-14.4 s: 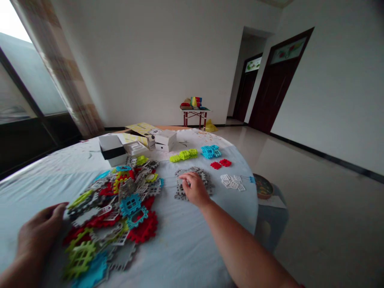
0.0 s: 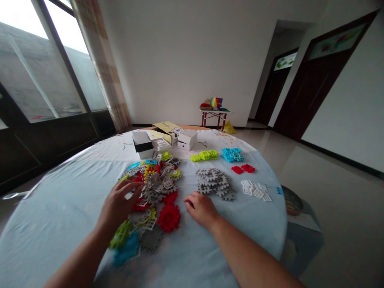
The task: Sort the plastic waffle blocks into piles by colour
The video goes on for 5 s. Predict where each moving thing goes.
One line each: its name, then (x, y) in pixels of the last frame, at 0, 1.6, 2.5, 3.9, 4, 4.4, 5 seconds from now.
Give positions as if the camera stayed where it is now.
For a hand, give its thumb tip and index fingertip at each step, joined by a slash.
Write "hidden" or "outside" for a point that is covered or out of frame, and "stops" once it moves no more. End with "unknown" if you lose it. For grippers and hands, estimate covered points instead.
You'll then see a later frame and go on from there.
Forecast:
white window piece: hidden hidden (148, 175) (250, 184) (250, 184) hidden hidden

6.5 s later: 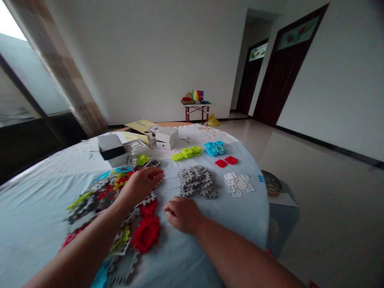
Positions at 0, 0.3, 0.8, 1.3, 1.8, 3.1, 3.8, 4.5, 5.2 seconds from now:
white window piece: hidden hidden (126, 206) (135, 191) (217, 186) (236, 194) stops
grey waffle block: hidden hidden hidden hidden hidden (124, 198) (125, 201) (168, 181) hidden
left hand: (164, 176)/(163, 175) (133, 199)/(134, 197) (133, 205)/(133, 206) (134, 190)/(134, 191) (217, 181)/(214, 188) (127, 223)/(131, 199) (121, 219)/(126, 210) (173, 178)/(170, 184) (153, 175)/(153, 178)

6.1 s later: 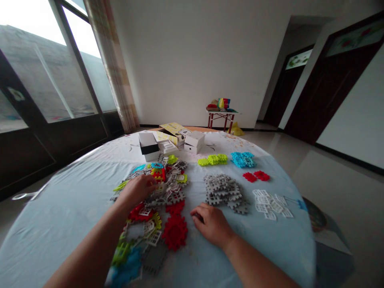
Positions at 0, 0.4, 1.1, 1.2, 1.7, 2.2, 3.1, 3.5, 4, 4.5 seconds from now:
grey waffle block: (157, 186) (182, 180) hidden hidden hidden hidden hidden hidden hidden hidden
lime green waffle block: (158, 174) (158, 174) (158, 174) (158, 174) (154, 175) (146, 171) (184, 160) (204, 158) stops
left hand: (157, 186)/(155, 186) (178, 178)/(175, 179) (204, 178)/(202, 174) (190, 177)/(188, 175) (153, 181)/(151, 179) (149, 175)/(149, 174) (182, 168)/(183, 154) (200, 162)/(203, 150) (173, 157)/(172, 154) (154, 183)/(149, 181)

